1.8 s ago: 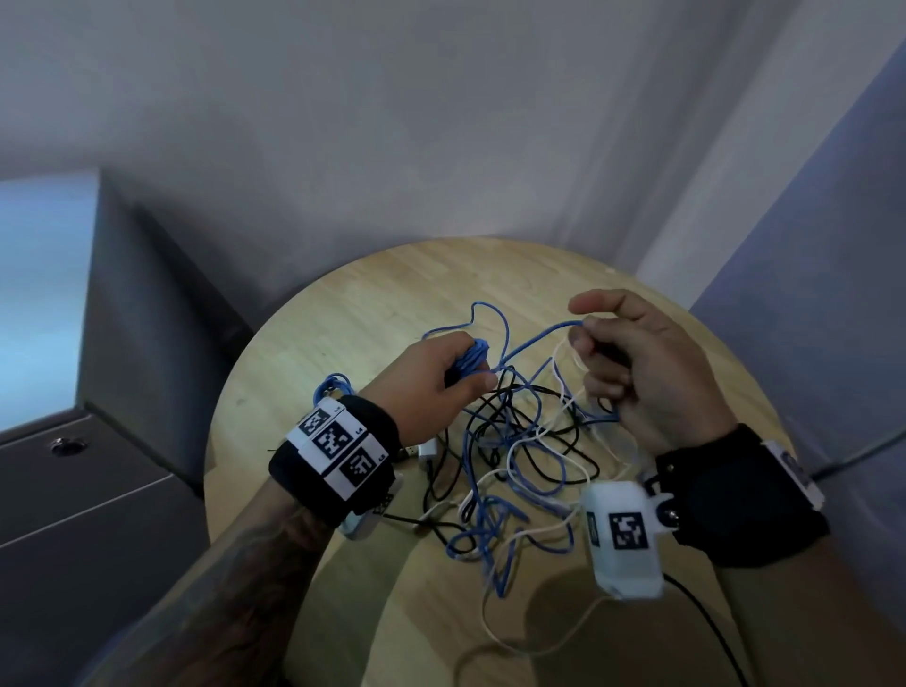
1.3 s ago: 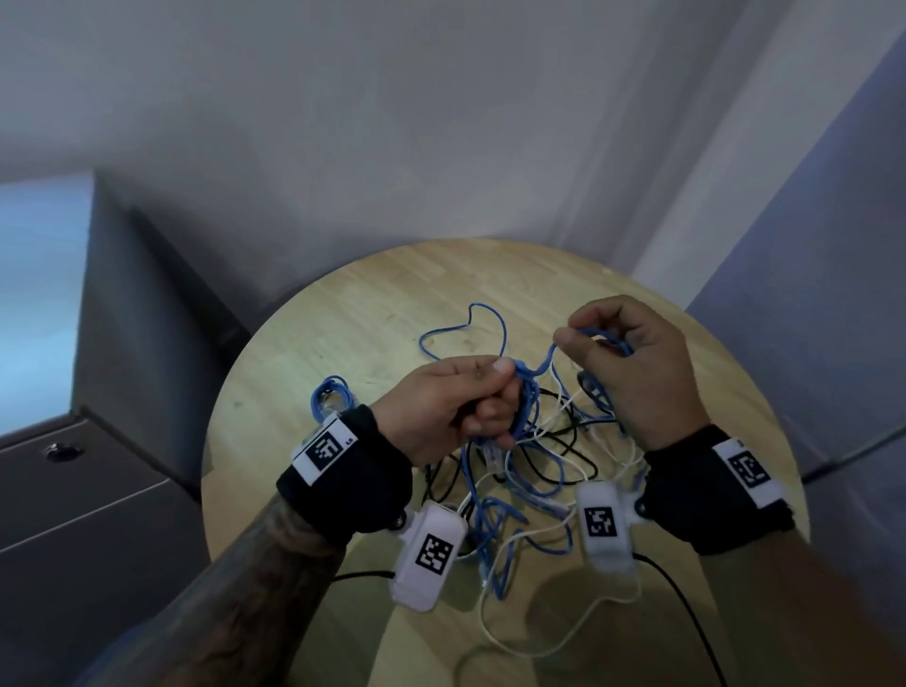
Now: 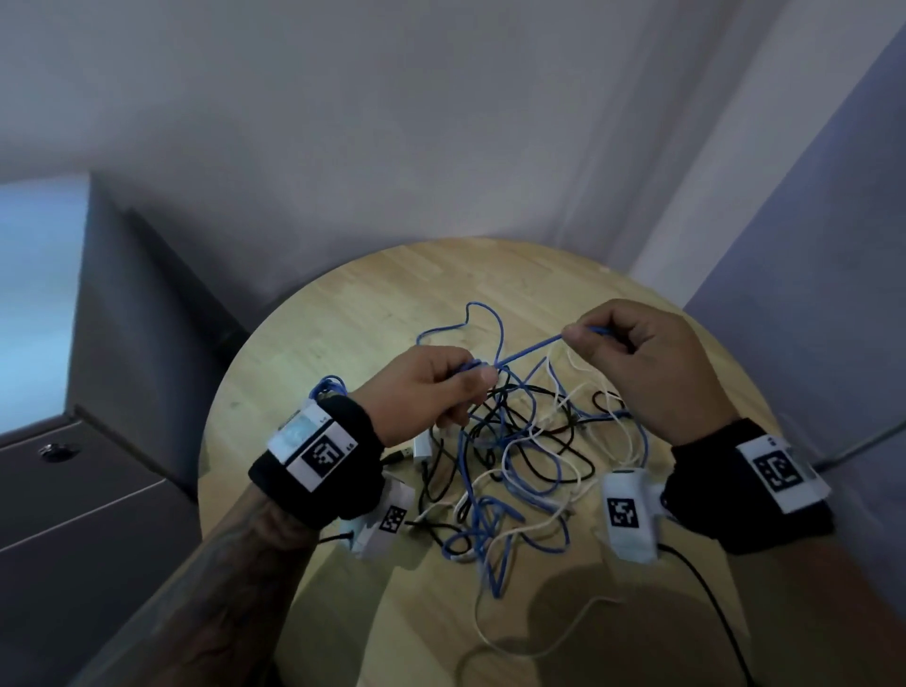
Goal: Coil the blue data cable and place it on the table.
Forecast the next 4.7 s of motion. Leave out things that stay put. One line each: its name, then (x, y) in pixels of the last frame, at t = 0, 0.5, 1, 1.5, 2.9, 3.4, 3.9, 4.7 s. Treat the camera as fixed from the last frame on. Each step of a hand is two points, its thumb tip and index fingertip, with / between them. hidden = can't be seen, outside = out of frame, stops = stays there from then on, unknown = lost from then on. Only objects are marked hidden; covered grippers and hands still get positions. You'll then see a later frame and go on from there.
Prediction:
blue data cable: (481, 373) (481, 365) (488, 361) (474, 364) (509, 377) (498, 396) (500, 401) (523, 422)
left hand: (475, 367)/(459, 401) (447, 320)/(459, 361) (448, 324)/(461, 356) (439, 323)/(447, 353) (485, 363)/(501, 374) (502, 395)/(499, 391) (505, 398)/(491, 401) (511, 404)/(504, 422)
right hand: (563, 332)/(574, 349) (487, 383)/(481, 397) (505, 377)/(507, 390) (485, 386)/(494, 397) (496, 362)/(509, 372) (530, 337)/(525, 374) (526, 355)/(528, 360) (594, 314)/(596, 317)

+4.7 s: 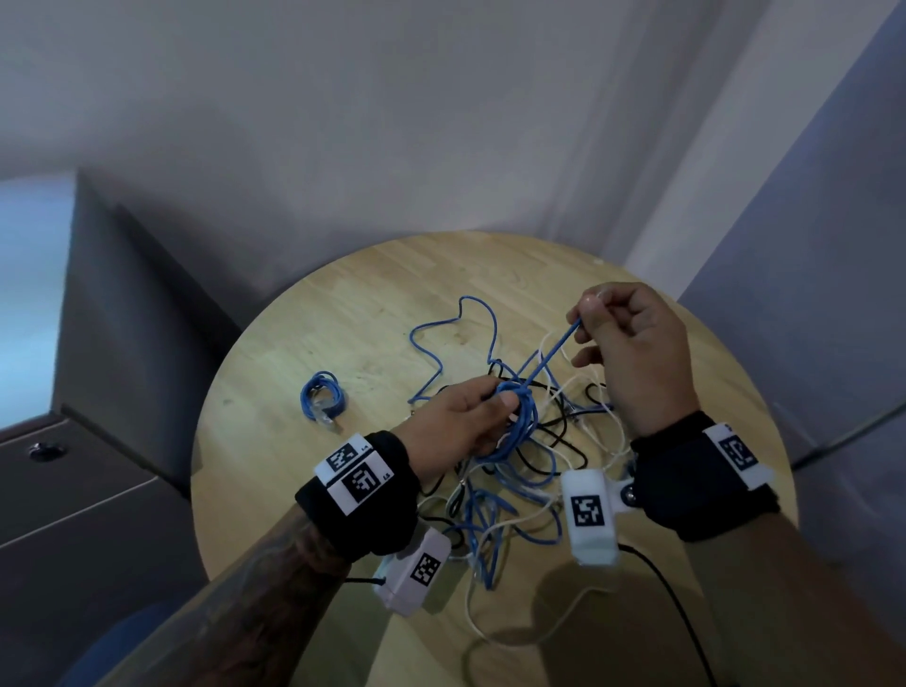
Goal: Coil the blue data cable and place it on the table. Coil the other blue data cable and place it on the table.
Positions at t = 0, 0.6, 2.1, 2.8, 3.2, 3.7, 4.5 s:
blue data cable: (512, 414) (487, 390) (324, 423) (289, 452) (255, 480) stops
blue data cable: (510, 465) (510, 465) (460, 489) (502, 441) (584, 304) (518, 363) (587, 370)
left hand: (503, 396)/(496, 415) (466, 364)/(477, 387) (313, 414)/(309, 403) (431, 389)/(413, 328) (475, 400)/(480, 403) (464, 301)/(493, 306) (488, 337)/(494, 360)
right hand: (585, 305)/(587, 308) (506, 378)/(489, 375) (437, 482)/(456, 450) (537, 349)/(512, 361) (652, 287)/(606, 292) (492, 385)/(498, 389) (555, 369)/(563, 321)

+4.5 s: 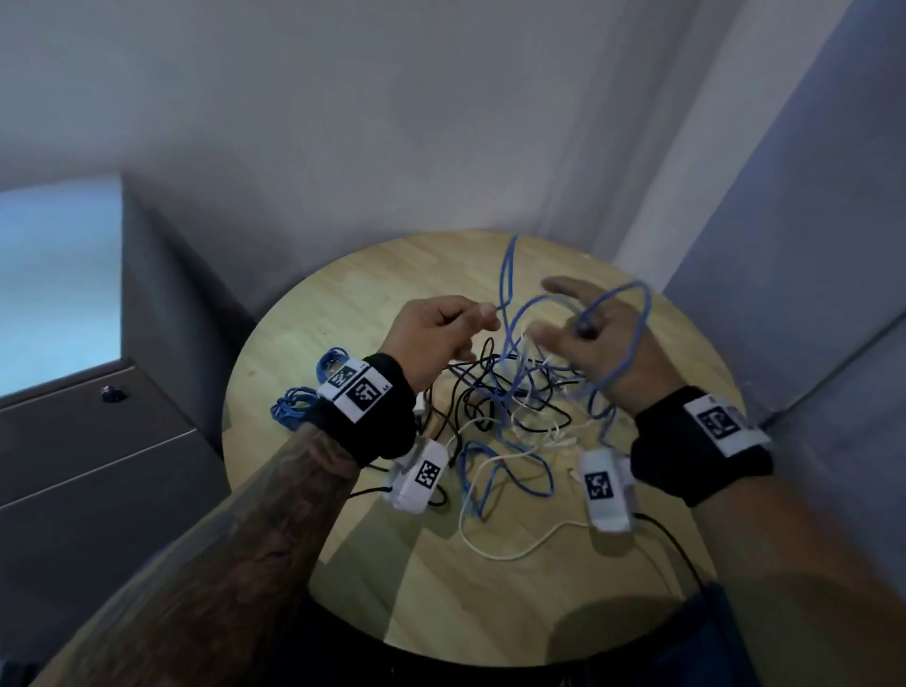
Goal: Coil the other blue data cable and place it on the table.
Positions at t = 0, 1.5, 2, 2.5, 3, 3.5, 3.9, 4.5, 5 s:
blue data cable: (545, 305) (537, 327) (529, 312) (463, 314) (480, 344) (426, 330) (499, 355) (452, 331) (480, 333)
left hand: (478, 303)/(483, 324) (512, 378)/(520, 378) (432, 299)/(431, 326) (399, 272)/(413, 259) (466, 337)/(477, 350) (408, 297)/(422, 287) (483, 349)/(507, 372) (432, 312)/(448, 311) (448, 312)/(471, 315)
right hand: (531, 324)/(539, 288) (563, 313)/(552, 277) (623, 279)/(618, 309) (518, 365)/(536, 391) (508, 327)/(498, 335) (449, 406)/(485, 430) (547, 297)/(544, 313) (470, 357)/(475, 381) (488, 338)/(472, 349)

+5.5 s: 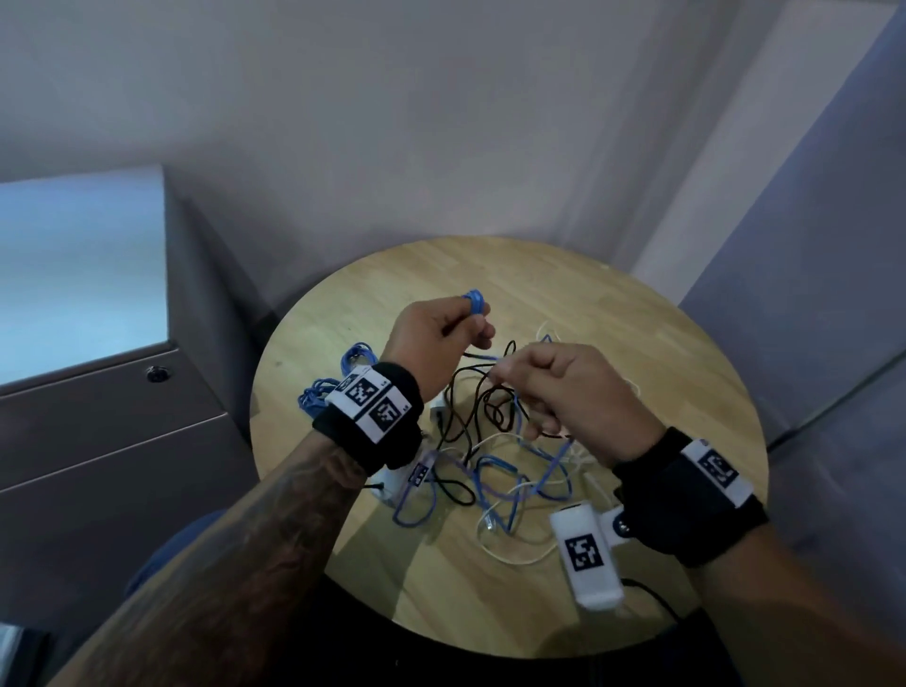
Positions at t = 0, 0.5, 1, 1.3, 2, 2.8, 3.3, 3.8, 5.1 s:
blue data cable: (476, 312) (517, 333) (464, 309) (503, 320) (486, 311) (504, 323) (491, 347) (505, 340) (503, 335)
left hand: (466, 321)/(480, 326) (486, 299)/(500, 326) (455, 298)/(467, 294) (490, 330)/(499, 327) (463, 298)/(486, 289) (470, 296)/(493, 306) (482, 327)/(488, 352) (476, 287)/(472, 329) (472, 301)/(492, 308)
right hand: (496, 367)/(492, 381) (534, 330)/(522, 329) (473, 387)/(476, 394) (523, 337)/(516, 357) (495, 375)/(485, 377) (525, 346)/(514, 360) (523, 351)/(516, 357) (525, 334)/(496, 327) (527, 352)/(526, 368)

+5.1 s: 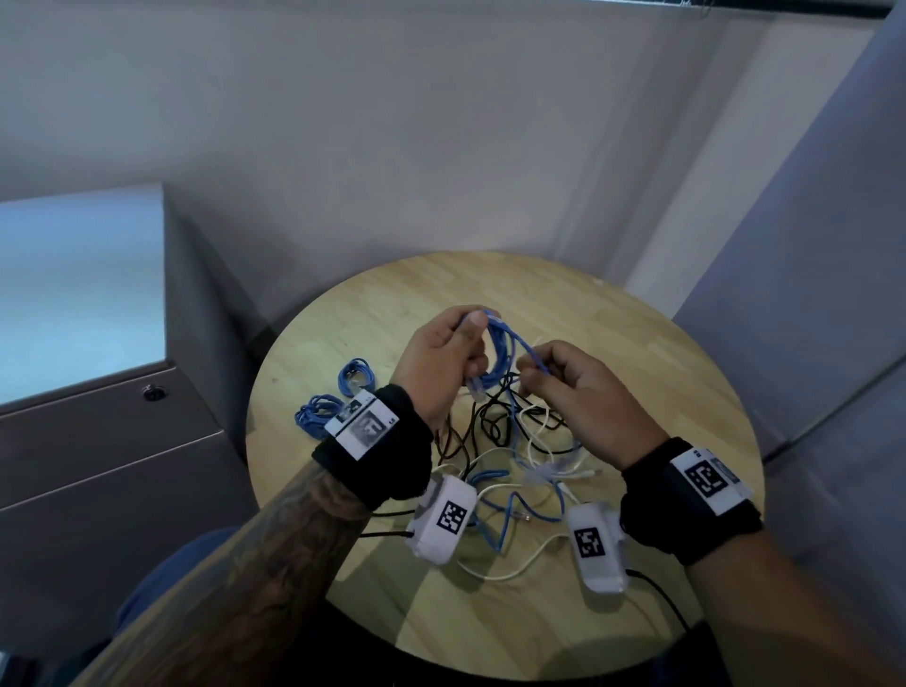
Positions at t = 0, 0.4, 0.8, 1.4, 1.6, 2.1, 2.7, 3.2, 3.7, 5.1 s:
blue data cable: (498, 351) (475, 343) (478, 347) (498, 365) (507, 387) (508, 350) (517, 362) (521, 375) (508, 386) (489, 384)
left hand: (468, 318)/(488, 325) (441, 307)/(465, 314) (451, 315)/(466, 323) (472, 328)/(504, 335) (486, 347)/(510, 350) (477, 328)/(492, 332) (493, 338)/(508, 338) (519, 351)/(523, 347) (528, 377)/(525, 369) (476, 360)/(493, 366)
right hand: (522, 368)/(522, 384) (546, 375)/(544, 371) (555, 346)/(543, 336) (540, 342)/(528, 330) (542, 337)/(531, 325) (476, 367)/(527, 314) (506, 334)/(514, 329) (557, 313)/(530, 311) (527, 360)/(535, 349) (601, 353)/(598, 348)

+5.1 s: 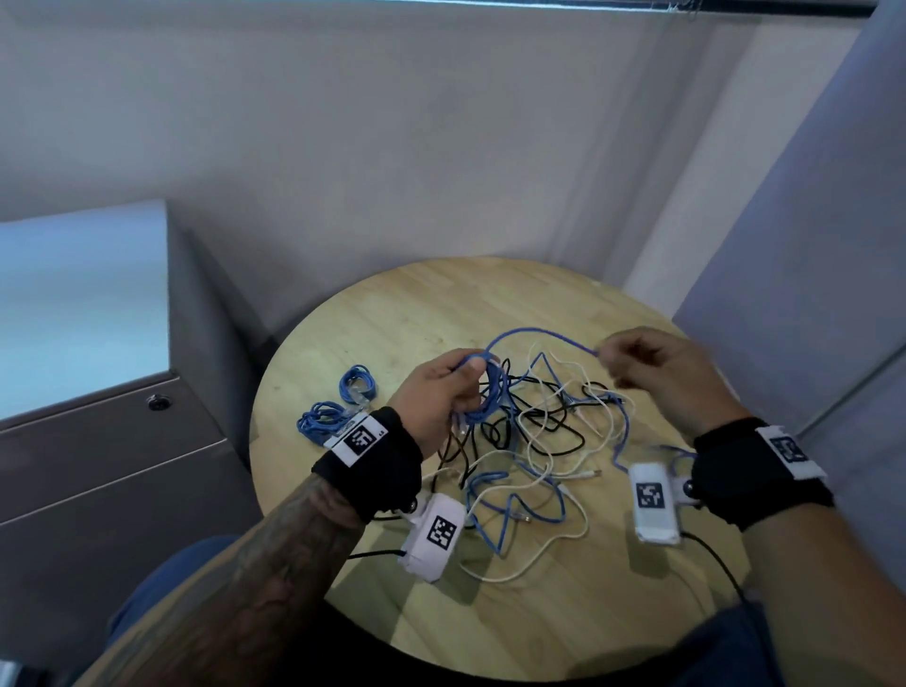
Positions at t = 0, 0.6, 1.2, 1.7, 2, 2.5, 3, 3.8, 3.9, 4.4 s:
blue data cable: (487, 387) (504, 389) (513, 383) (500, 378) (501, 392) (505, 394) (493, 397) (471, 377) (466, 376) (412, 367)
left hand: (473, 364)/(490, 369) (486, 367)/(508, 366) (491, 359)/(510, 362) (493, 358)/(503, 358) (499, 373)/(507, 374) (484, 375)/(502, 367) (473, 380)/(488, 368) (468, 354)/(473, 341) (457, 352)/(464, 341) (398, 351)/(398, 349)
right hand: (596, 354)/(593, 349) (516, 372)/(520, 362) (528, 333)/(521, 362) (531, 335)/(527, 319) (545, 340)/(526, 344) (582, 346)/(574, 347) (509, 368)/(487, 387) (493, 389)/(505, 413) (490, 386)/(504, 411) (528, 378)/(531, 391)

